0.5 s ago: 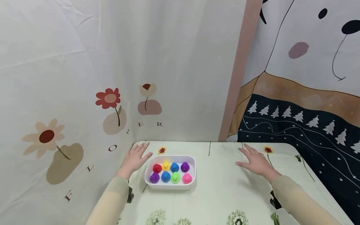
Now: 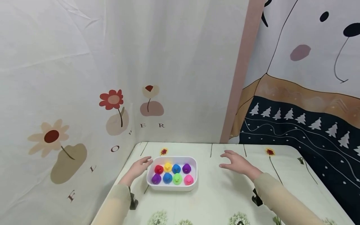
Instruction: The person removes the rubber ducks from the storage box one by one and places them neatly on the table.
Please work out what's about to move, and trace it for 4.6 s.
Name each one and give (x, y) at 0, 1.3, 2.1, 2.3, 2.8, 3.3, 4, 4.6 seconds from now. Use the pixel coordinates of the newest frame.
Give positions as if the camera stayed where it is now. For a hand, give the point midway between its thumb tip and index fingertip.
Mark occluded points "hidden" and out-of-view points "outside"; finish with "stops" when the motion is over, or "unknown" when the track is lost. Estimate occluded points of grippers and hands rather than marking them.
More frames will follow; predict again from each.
pink rubber duck: (189, 180) (189, 180) (189, 180) (189, 180) (188, 180) (189, 180) (187, 174) (191, 164)
left hand: (146, 159) (144, 171) stops
right hand: (215, 162) (185, 169) (181, 180) (181, 180) (184, 182) (184, 183) (182, 176) (186, 166)

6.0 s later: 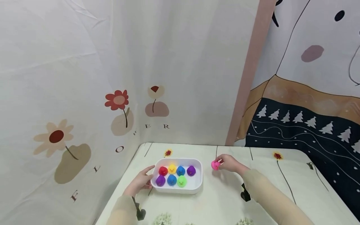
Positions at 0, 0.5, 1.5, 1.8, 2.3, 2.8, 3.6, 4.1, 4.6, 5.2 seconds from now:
right hand: (211, 167) (213, 172) (210, 172) (211, 172) (209, 162) (196, 157) (187, 162) (183, 167) (184, 170) (185, 170)

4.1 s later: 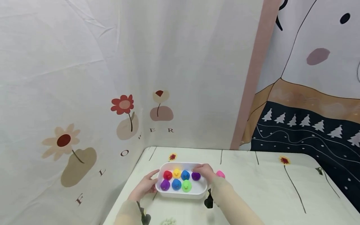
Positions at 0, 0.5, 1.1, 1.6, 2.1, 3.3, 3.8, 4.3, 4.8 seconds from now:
purple rubber duck: (196, 176) (196, 176) (196, 175) (195, 171) (195, 168) (204, 161) (212, 162) (219, 162) (224, 163)
right hand: (188, 170) (189, 174) (189, 174) (189, 171) (190, 168) (199, 161) (206, 160) (213, 161) (219, 162)

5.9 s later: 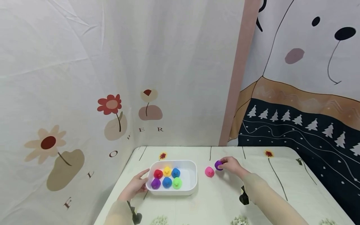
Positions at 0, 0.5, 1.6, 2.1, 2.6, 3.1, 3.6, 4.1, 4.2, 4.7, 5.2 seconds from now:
right hand: (214, 165) (216, 168) (216, 171) (211, 163) (191, 161) (175, 165) (172, 172) (170, 178) (171, 178) (171, 182) (171, 183)

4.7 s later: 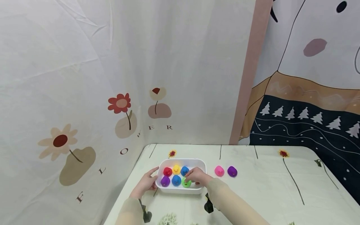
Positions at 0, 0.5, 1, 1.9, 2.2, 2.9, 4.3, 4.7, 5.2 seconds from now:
green rubber duck: (187, 182) (187, 182) (186, 182) (186, 176) (187, 171) (202, 161) (228, 157) (235, 160) (241, 162)
right hand: (180, 181) (180, 181) (180, 183) (180, 176) (181, 171) (195, 160) (223, 157) (230, 158) (236, 161)

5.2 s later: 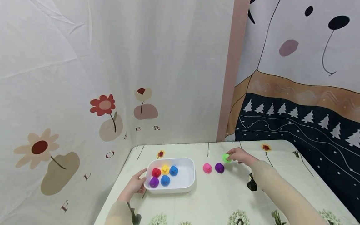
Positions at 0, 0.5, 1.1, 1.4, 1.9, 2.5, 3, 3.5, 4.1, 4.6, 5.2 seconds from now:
green rubber duck: (227, 158) (229, 161) (232, 165) (232, 165) stops
right hand: (222, 158) (225, 160) (228, 164) (228, 165) (228, 166) (228, 167) (218, 158) (196, 156) (177, 159) (172, 162) (170, 166)

